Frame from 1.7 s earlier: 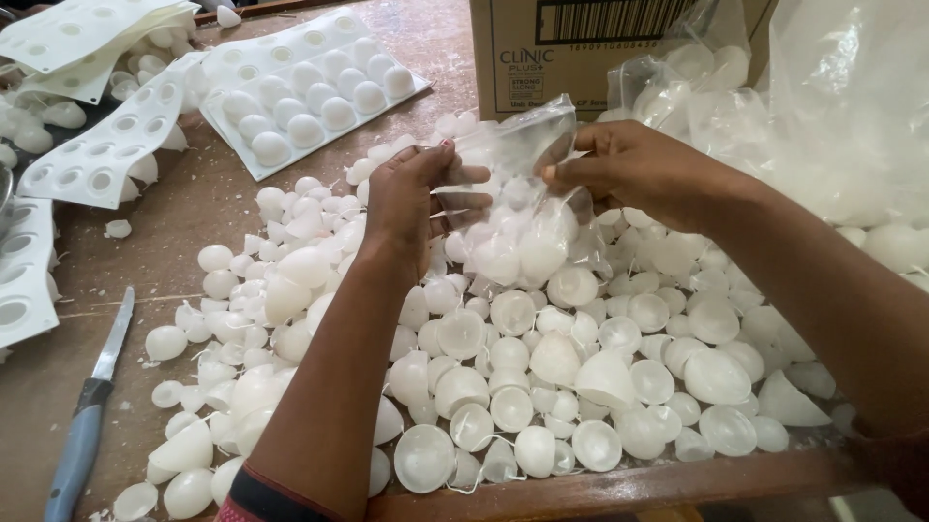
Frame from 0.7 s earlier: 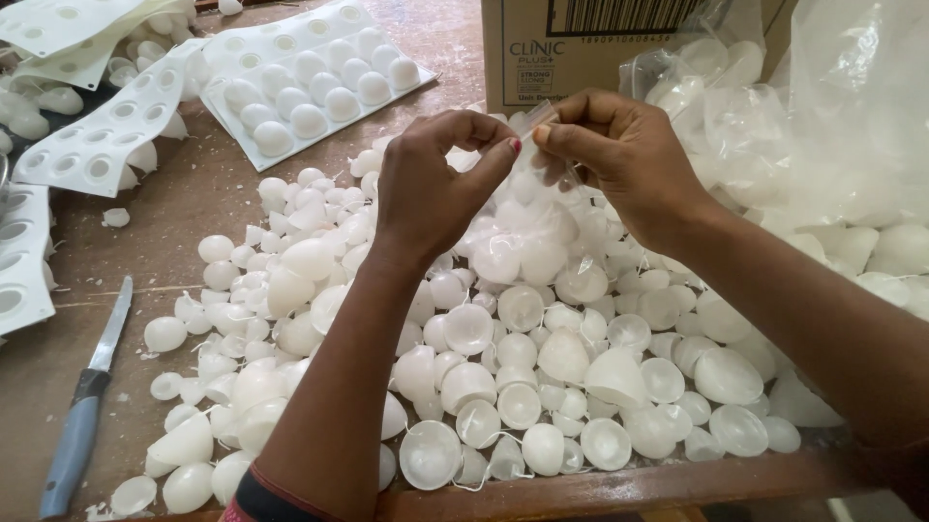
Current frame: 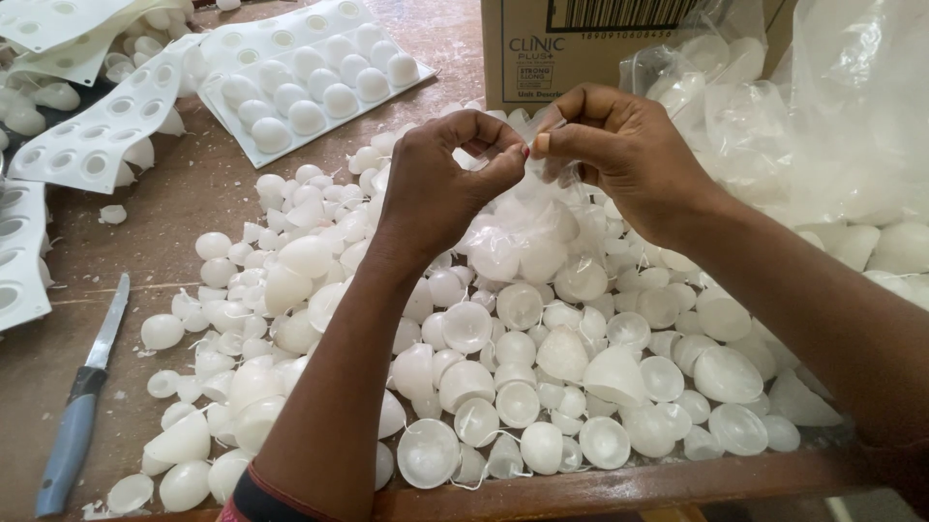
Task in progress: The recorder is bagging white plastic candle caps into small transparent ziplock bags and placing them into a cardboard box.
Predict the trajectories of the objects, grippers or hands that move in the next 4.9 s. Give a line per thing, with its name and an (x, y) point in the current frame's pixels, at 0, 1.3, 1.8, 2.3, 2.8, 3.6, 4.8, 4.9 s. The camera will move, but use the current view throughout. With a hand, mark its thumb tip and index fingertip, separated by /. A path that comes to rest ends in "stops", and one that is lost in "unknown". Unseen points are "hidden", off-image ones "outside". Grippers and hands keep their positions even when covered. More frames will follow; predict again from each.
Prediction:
small ziplock bag filled with white caps: (525, 218) (524, 218) (524, 214) (525, 213) (529, 209) (532, 204) (533, 195) (533, 195)
left hand: (520, 155)/(509, 149) (523, 154)/(510, 148) (520, 152)/(507, 146) (518, 153)/(504, 137) (514, 147)/(502, 140) (510, 143)/(500, 137) (492, 119)/(491, 128) (491, 119)/(490, 130)
right hand: (545, 137)/(547, 138) (543, 145)/(539, 144) (553, 130)/(552, 137) (546, 134)/(546, 138) (552, 131)/(550, 137) (553, 125)/(556, 128) (573, 98)/(573, 100) (574, 97)/(574, 96)

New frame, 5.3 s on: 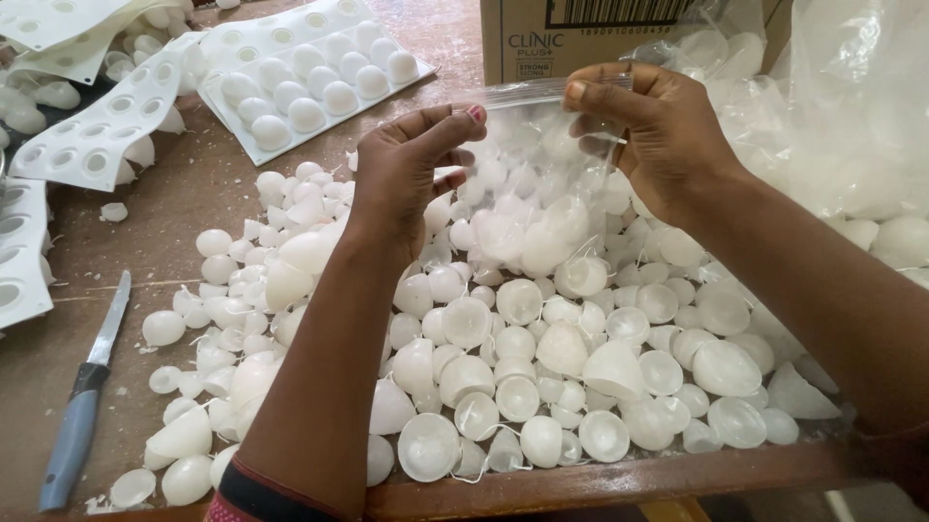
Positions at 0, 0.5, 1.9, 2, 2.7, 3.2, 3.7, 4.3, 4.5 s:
small ziplock bag filled with white caps: (534, 190) (536, 188) (534, 202) stops
left hand: (474, 116)/(475, 122) (466, 112)/(469, 120) (493, 131)/(495, 128) (496, 133)/(498, 128) (516, 137)/(512, 139) (516, 138)/(516, 135) (521, 144)/(518, 136) (521, 145)/(517, 141) (508, 133)/(504, 130)
right hand: (577, 92)/(580, 91) (579, 91)/(579, 93) (551, 132)/(560, 110) (546, 142)/(553, 125) (547, 143)/(552, 125) (550, 140)/(555, 127) (548, 143)/(554, 127) (543, 146)/(550, 129) (552, 138)/(559, 124)

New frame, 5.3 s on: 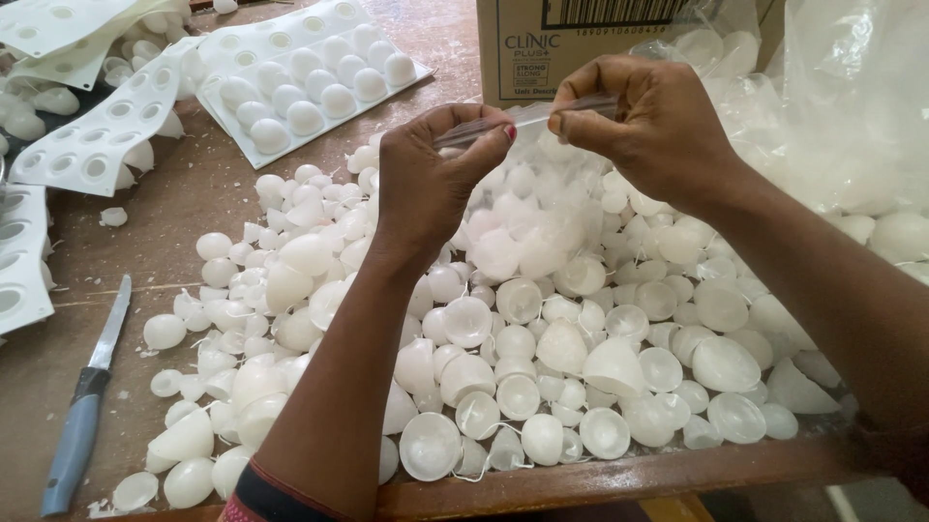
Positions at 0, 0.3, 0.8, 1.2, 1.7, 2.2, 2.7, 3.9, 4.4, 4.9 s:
small ziplock bag filled with white caps: (528, 200) (527, 199) (527, 195) (520, 184) (544, 153) (508, 161) (495, 138) outside outside outside
left hand: (508, 134)/(507, 128) (502, 131)/(499, 122) (499, 129)/(495, 120) (485, 119)/(483, 114) (510, 168)/(511, 155) (468, 144)/(472, 123) (438, 130)/(460, 115) outside outside outside
right hand: (556, 125)/(561, 114) (565, 119)/(568, 110) (577, 112)/(582, 108) (543, 167)/(538, 153) (562, 127)/(555, 121) (564, 141)/(537, 117) (536, 153)/(529, 112) unknown

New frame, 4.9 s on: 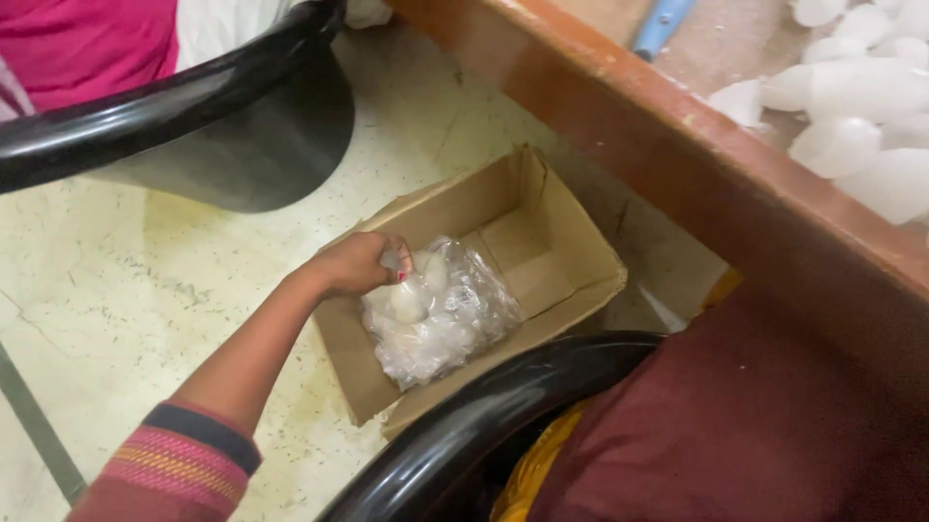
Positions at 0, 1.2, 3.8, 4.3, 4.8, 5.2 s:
small ziplock bag filled with white caps: (409, 293) (429, 357) hidden hidden hidden hidden
left hand: (401, 281)/(407, 268) (365, 358)/(348, 317) outside outside unknown
right hand: (826, 447)/(782, 382) (432, 346)/(435, 341) unknown

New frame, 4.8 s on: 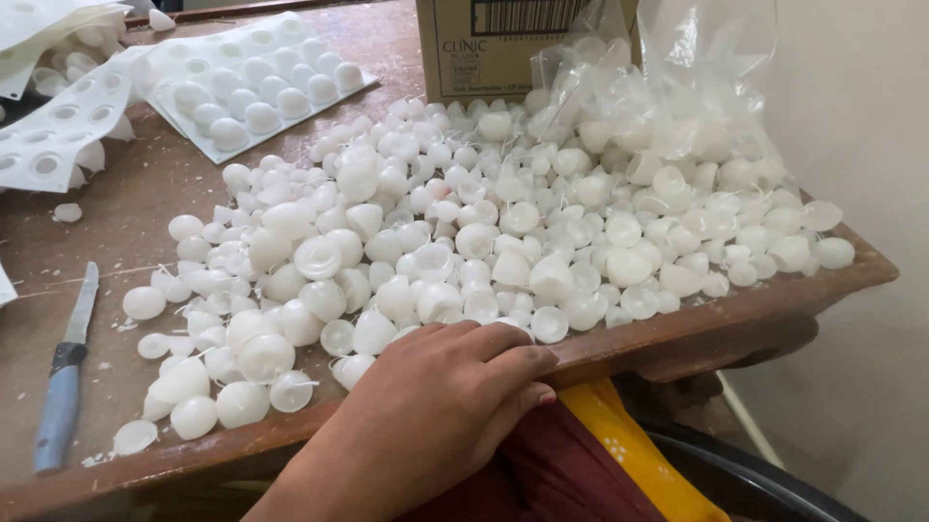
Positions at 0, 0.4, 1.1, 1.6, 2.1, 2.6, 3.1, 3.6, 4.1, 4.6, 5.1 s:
larger clear ziplock bag: hidden (707, 443) (475, 117) (443, 136) (429, 119) (423, 128) (444, 102) (406, 123) (411, 120) (422, 140) (463, 231)
left hand: (544, 399)/(544, 373) (609, 369)/(602, 332) (445, 135)/(446, 143) (395, 145)/(384, 144) (367, 131)/(352, 124) (359, 133)/(353, 129) (320, 98)/(326, 111) (343, 109)/(335, 123) (349, 116)/(342, 129) (357, 129)/(353, 122) (425, 165)/(401, 127)
right hand: (857, 514)/(837, 496) (748, 415)/(740, 407) (521, 128)/(497, 115) (504, 148)/(504, 150) (517, 123)/(517, 103) (490, 177)/(473, 153) (513, 97)/(505, 89) (499, 131)/(499, 144) (488, 151)/(497, 127) (545, 38)/(541, 28) (467, 128)/(460, 100)

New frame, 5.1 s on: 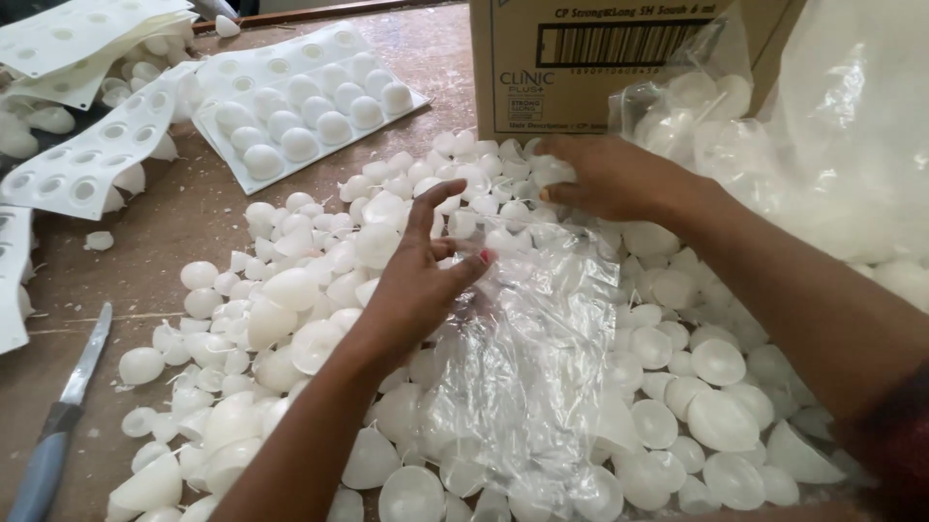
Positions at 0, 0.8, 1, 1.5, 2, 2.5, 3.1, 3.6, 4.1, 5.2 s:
larger clear ziplock bag: (530, 348) (513, 372) (511, 374) (510, 369) (527, 334) (539, 307) (502, 325) (490, 338) (490, 339) (485, 333)
white dome candle cap: (552, 175) (507, 222) (512, 223) (507, 248) (493, 249) (513, 289) (490, 314) (508, 344) (508, 346) (496, 363)
left hand: (490, 261)/(466, 202) (490, 263)/(486, 252) (488, 262)/(482, 255) (484, 239)/(484, 241) (454, 210)/(463, 216) (448, 222)/(424, 162) (445, 200)/(455, 175) (467, 219)/(465, 219) (475, 222)/(472, 225) (448, 202)/(445, 196)
right hand: (549, 195)/(544, 156) (505, 222)/(492, 206) (511, 230)/(495, 206) (526, 246)/(515, 246) (550, 183)/(535, 167) (565, 151)/(560, 140) (571, 179)/(562, 166) (694, 222)/(700, 199) (662, 230)/(658, 222) (526, 260)/(545, 233)

